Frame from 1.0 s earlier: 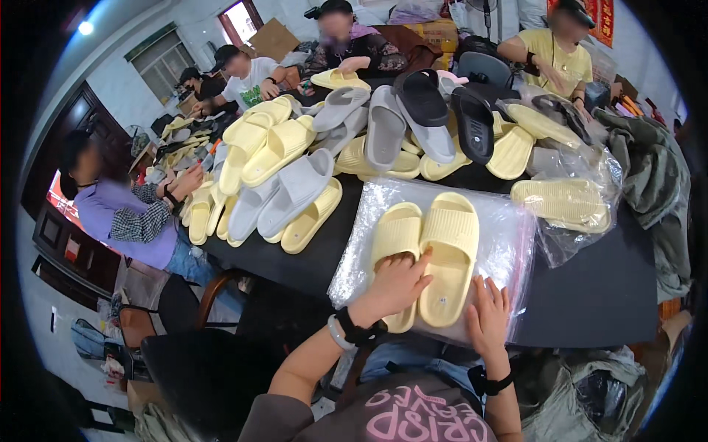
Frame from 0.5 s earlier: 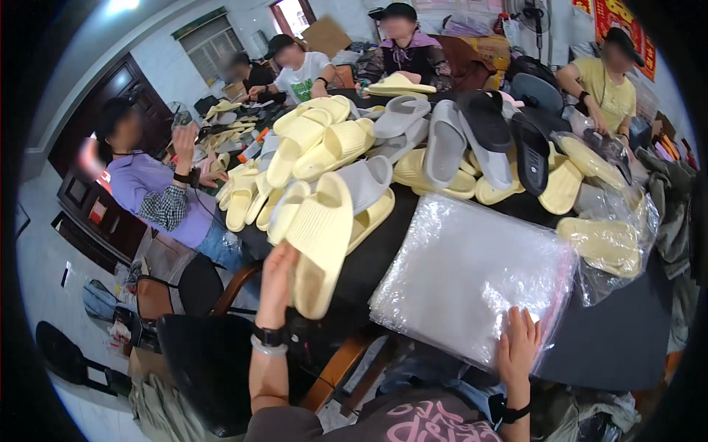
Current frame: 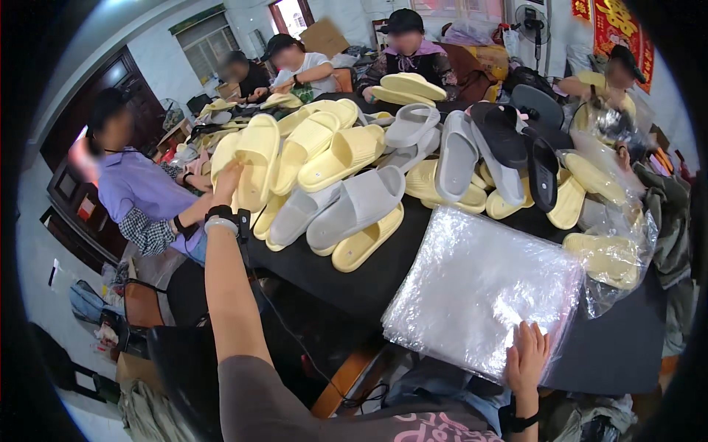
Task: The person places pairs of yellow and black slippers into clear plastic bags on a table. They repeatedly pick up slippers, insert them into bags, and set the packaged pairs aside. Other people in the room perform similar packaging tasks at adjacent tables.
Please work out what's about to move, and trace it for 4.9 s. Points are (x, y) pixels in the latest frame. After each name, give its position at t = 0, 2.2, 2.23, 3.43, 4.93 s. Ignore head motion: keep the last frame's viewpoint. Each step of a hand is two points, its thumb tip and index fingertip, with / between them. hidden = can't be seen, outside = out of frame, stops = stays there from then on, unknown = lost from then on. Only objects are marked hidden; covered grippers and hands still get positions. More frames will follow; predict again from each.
pair of yellow slippers: (603, 257) (593, 251) (593, 250) (652, 238) (561, 285)
clear plastic bag: (611, 263) (605, 253) (604, 251) (663, 223) (536, 287)
left hand: (239, 167)/(237, 160) (463, 319)/(465, 288) (462, 319)/(464, 288) (465, 320)/(467, 288) (473, 330)/(464, 292)
right hand: (513, 348)/(524, 325) (634, 238)/(652, 247) (634, 235)/(653, 244) (688, 212)/(686, 207) (580, 329)/(603, 315)

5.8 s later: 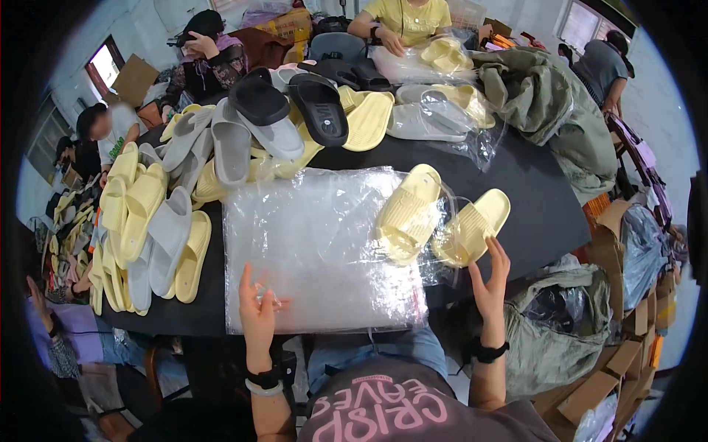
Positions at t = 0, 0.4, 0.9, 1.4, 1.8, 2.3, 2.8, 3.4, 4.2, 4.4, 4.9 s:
pair of yellow slippers: (440, 221) (437, 222) (433, 227) (509, 160) (256, 204) (198, 82) (252, 69) (252, 69) (252, 69) (252, 69) hidden
clear plastic bag: (360, 238) (361, 239) (339, 237) (349, 232) (349, 244) (333, 235) (339, 239) (357, 245) (325, 251) stops
left hand: (268, 292)/(246, 264) (266, 292)/(256, 267) (277, 290)/(271, 269) (281, 292)/(276, 270) (290, 291)/(287, 270) (284, 290)/(280, 269) (277, 293)/(271, 270) (251, 310)/(239, 283) (273, 304)/(265, 279) (302, 295)/(277, 269) (311, 294)/(280, 268)
right hand: (472, 265)/(491, 239) (466, 208)/(463, 192) (440, 225)/(439, 220) (534, 143)/(524, 145) (243, 167)/(258, 175) (231, 196)/(223, 157) (399, 257)/(405, 222) (448, 279)/(469, 244) (408, 305)/(404, 281) (407, 305)/(405, 281) (353, 307)/(348, 271)

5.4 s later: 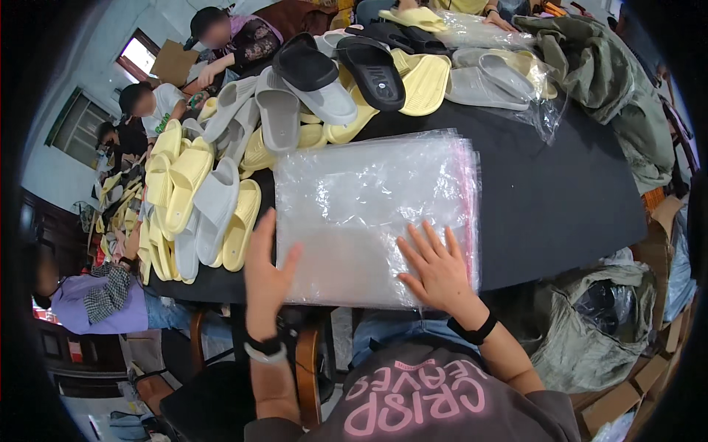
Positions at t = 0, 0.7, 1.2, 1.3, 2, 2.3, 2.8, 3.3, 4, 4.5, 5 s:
left hand: (297, 247)/(272, 214) (286, 161)/(285, 162) (339, 243)/(326, 211) (344, 245)/(327, 213) (354, 245)/(332, 213) (354, 246)/(330, 214) (342, 256)/(316, 217) (311, 161)/(307, 157) (340, 206)/(324, 173) (344, 206)/(324, 176) (383, 261)/(367, 225)

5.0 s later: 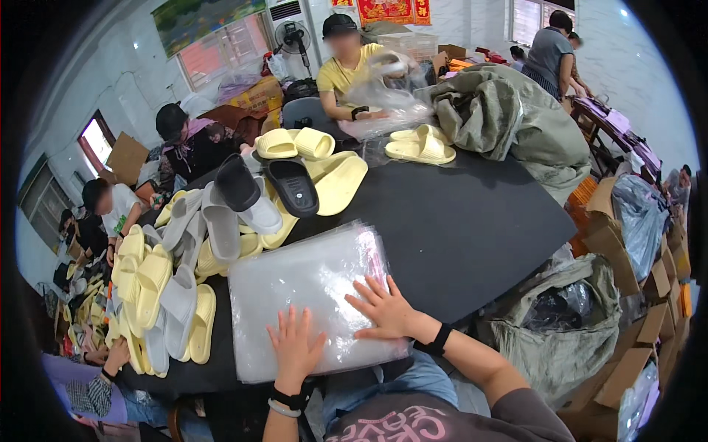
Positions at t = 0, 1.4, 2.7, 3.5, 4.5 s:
pair of yellow slippers: (420, 146) (420, 146) (405, 267) (266, 310) (296, 306)
clear plastic bag: (407, 150) (409, 151) (461, 259) (301, 299) (307, 307)
left hand: (326, 339)/(306, 312) (331, 343)/(309, 319) (342, 338)/(313, 312) (338, 339)/(327, 320) (244, 356)/(239, 345)

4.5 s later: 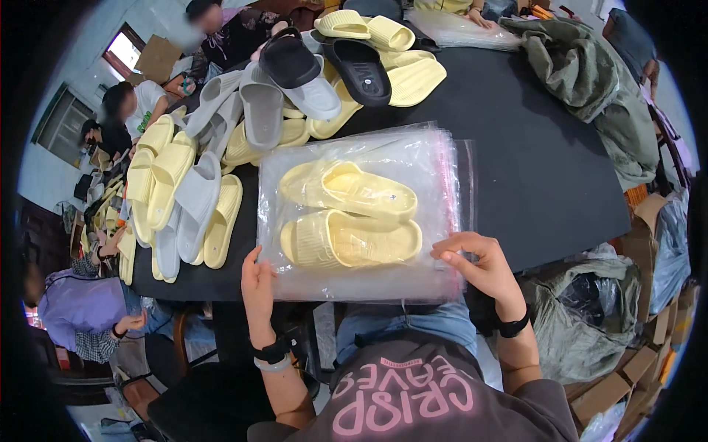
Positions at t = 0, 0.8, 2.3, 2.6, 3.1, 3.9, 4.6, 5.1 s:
pair of yellow slippers: (350, 214) (337, 222) (400, 219) (368, 217) (371, 220) (232, 199) (168, 119) (168, 119)
clear plastic bag: (367, 219) (357, 224) (311, 225) (360, 214) stops
left hand: (265, 264)/(261, 250) (290, 238)/(278, 219) (317, 246)/(284, 224) (309, 247)/(281, 222) (339, 253)/(336, 227) (219, 213)/(215, 203) (215, 140)/(201, 116) (265, 235)/(260, 219)
right hand: (444, 257)/(439, 255) (395, 223)/(376, 207) (457, 264)/(449, 245) (360, 234)/(355, 206) (430, 254)/(434, 226) (423, 262)/(422, 238) (418, 266)/(420, 237) (447, 228)/(463, 200)

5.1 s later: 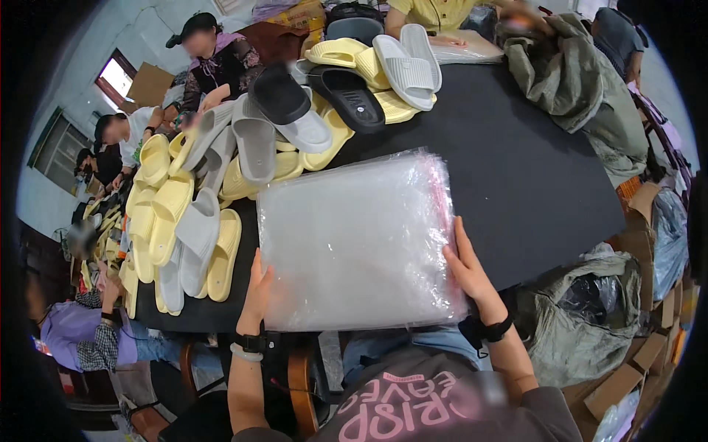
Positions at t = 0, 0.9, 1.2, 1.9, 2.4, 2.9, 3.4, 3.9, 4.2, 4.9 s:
left hand: (268, 266)/(261, 250) (283, 283)/(264, 255) (315, 282)/(299, 252) (314, 275)/(301, 250) (311, 273)/(298, 247) (324, 280)/(306, 251) (327, 283)/(309, 255) (326, 282)/(307, 254) (330, 282)/(311, 254) (332, 279)/(314, 253)
right hand: (443, 249)/(457, 220) (425, 281)/(433, 245) (403, 287)/(410, 252) (394, 283)/(401, 249) (399, 286)/(407, 252) (406, 285)/(412, 252) (406, 288)/(411, 254) unknown

